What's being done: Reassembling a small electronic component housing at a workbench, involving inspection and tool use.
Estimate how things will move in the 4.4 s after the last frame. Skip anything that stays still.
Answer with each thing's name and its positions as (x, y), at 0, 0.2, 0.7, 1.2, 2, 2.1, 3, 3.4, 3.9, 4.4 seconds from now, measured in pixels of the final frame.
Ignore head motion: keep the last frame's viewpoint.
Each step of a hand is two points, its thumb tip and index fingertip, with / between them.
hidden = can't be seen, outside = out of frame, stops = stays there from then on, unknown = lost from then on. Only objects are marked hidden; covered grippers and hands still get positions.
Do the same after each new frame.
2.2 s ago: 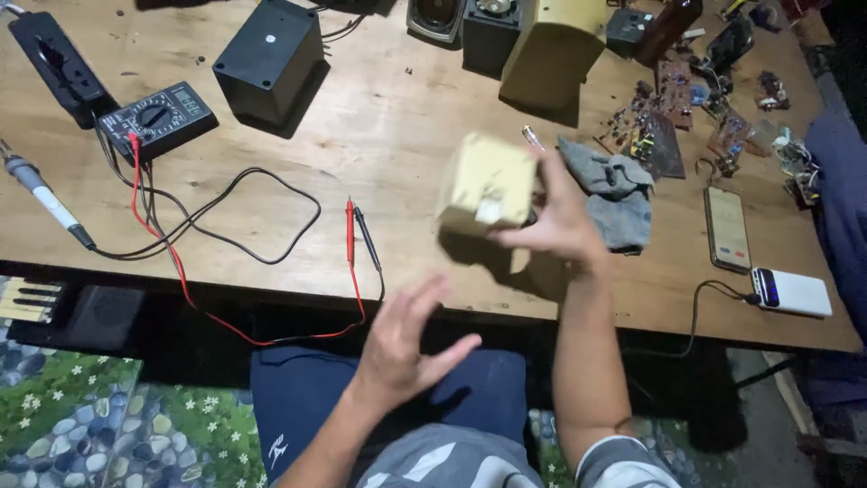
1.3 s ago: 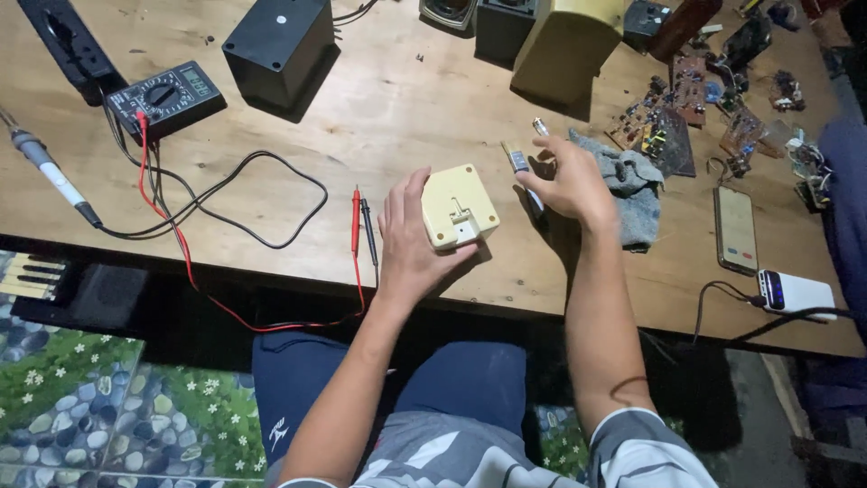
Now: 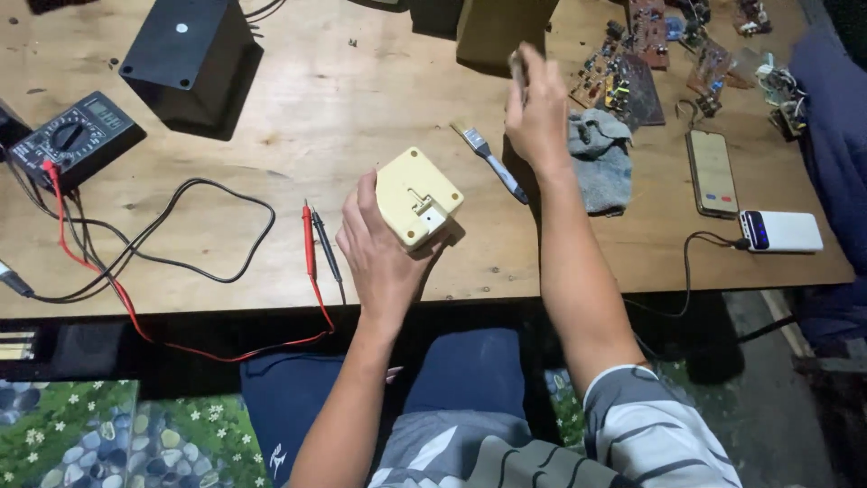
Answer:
small cream speaker housing: (416, 199) (419, 188) (428, 167) stops
clear-handled screwdriver: (519, 72) (520, 60) (467, 131) (459, 146) (445, 168) (433, 171) (425, 177) stops
left hand: (457, 230)/(370, 174) (460, 222)/(371, 168) (425, 213)/(378, 150) (430, 212)/(379, 151) (420, 210)/(379, 152) (419, 215)/(378, 145) (418, 220)/(379, 149) (425, 223)/(380, 148) (417, 220)/(380, 147) (412, 221)/(378, 145)
right hand: (519, 85)/(522, 49) (513, 71)/(527, 28) (467, 120)/(492, 81) (464, 134)/(488, 108) (457, 149)/(467, 117) (431, 163)/(433, 133) (422, 170)/(423, 131) (426, 172)/(426, 139) (424, 173)/(427, 147) (421, 179)/(432, 162)

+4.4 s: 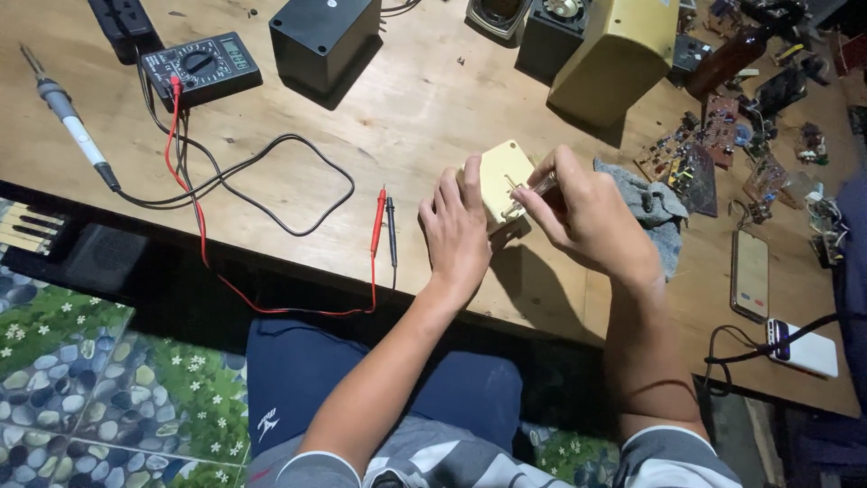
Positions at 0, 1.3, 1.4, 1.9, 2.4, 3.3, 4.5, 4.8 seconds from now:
right hand: (517, 195)/(532, 183) (552, 144)/(531, 196) (568, 141)/(555, 198) (576, 142)/(550, 194) (569, 141)/(548, 192) (513, 193)/(531, 183) (529, 203)/(530, 186) (522, 201)/(531, 185)

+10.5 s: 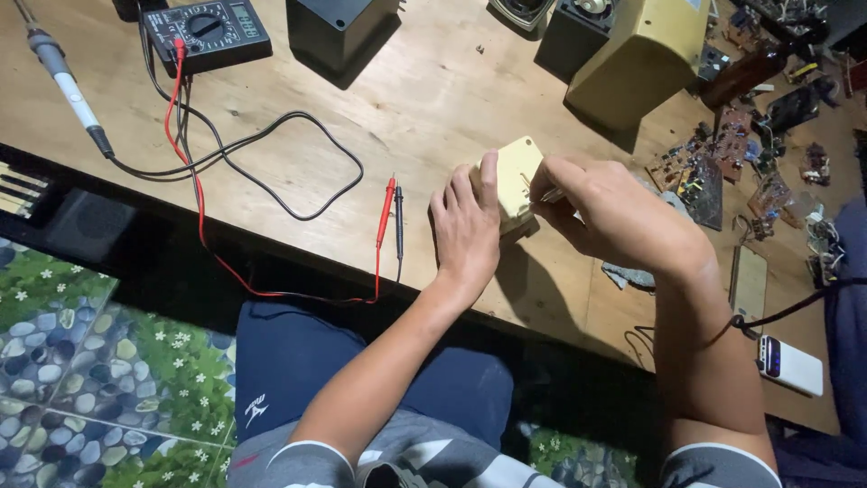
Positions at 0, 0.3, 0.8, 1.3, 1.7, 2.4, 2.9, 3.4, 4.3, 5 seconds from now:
clear-handled screwdriver: (549, 197) (546, 193) (546, 192) (545, 193) (547, 192) (548, 197) (531, 201) hidden hidden hidden
left hand: (473, 224)/(488, 153) (477, 224)/(489, 152) (479, 230)/(488, 152) (481, 231)/(489, 154) (476, 227)/(489, 152) (477, 214)/(489, 152) (475, 203)/(490, 151) (478, 211)/(490, 152) (475, 199)/(489, 151) (475, 215)/(489, 152)
right hand: (553, 212)/(549, 197) (550, 213)/(544, 187) (551, 203)/(546, 183) (549, 207)/(545, 191) (546, 203)/(546, 184) (526, 198)/(539, 193) (526, 171)/(578, 209) (542, 175)/(572, 199) (542, 158)/(567, 197) (545, 163)/(567, 192)

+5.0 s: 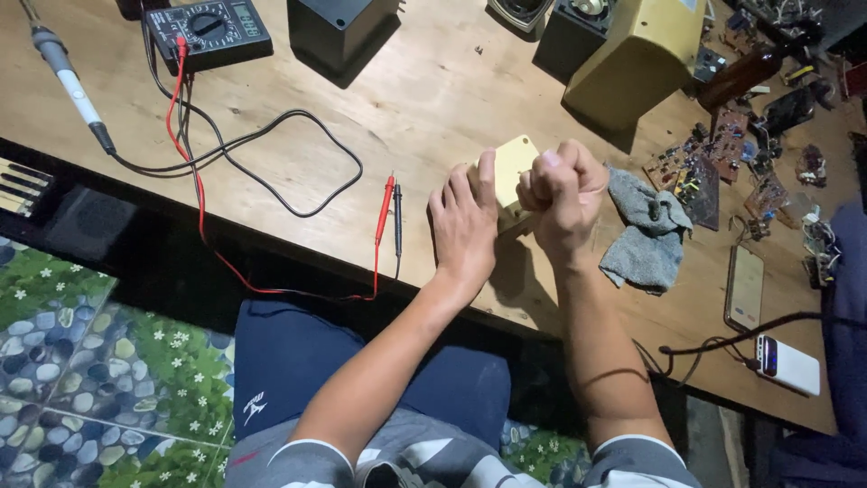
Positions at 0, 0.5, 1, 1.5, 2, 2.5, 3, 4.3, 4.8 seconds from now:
right hand: (542, 161)/(564, 190) (526, 174)/(556, 179) (527, 163)/(549, 178) (568, 139)/(564, 191) (560, 139)/(550, 191) (530, 199)/(544, 193) (521, 189)/(542, 191) (541, 152)/(548, 203) (569, 149)/(539, 198)

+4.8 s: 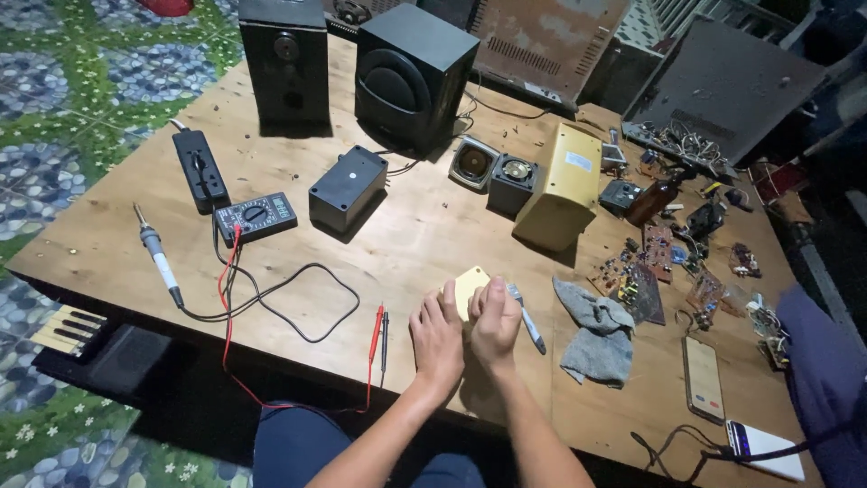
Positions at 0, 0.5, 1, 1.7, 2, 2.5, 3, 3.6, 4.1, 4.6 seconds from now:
left hand: (445, 330)/(450, 280) (459, 347)/(449, 282) (459, 347)/(449, 282) (464, 351)/(451, 281) (465, 351)/(451, 282) (465, 352)/(452, 281) (458, 344)/(451, 280) (456, 341)/(453, 280) (454, 338)/(451, 280) (461, 346)/(453, 280)
right hand: (500, 280)/(485, 314) (481, 288)/(478, 305) (483, 311)/(490, 305) (486, 318)/(489, 310) stops

